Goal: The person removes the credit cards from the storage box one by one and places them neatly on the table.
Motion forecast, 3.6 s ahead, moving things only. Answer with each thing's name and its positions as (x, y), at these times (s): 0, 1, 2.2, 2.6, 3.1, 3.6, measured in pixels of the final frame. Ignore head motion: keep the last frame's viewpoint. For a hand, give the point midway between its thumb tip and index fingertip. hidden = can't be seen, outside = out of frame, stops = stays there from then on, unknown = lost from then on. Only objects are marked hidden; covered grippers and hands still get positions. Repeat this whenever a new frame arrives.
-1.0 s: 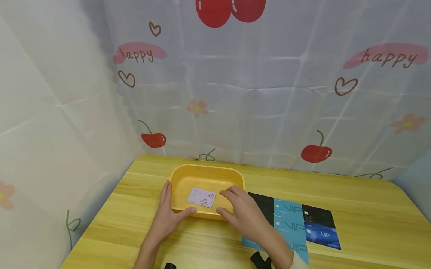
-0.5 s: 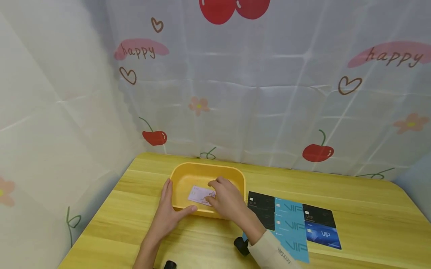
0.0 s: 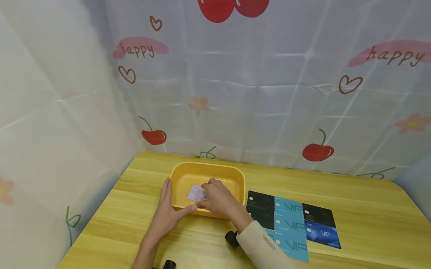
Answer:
pale pink floral card: (201, 195) (202, 194) (198, 188) (204, 187) (218, 200) hidden
right hand: (200, 198) (205, 198) (202, 189) (208, 189) (222, 203) unknown

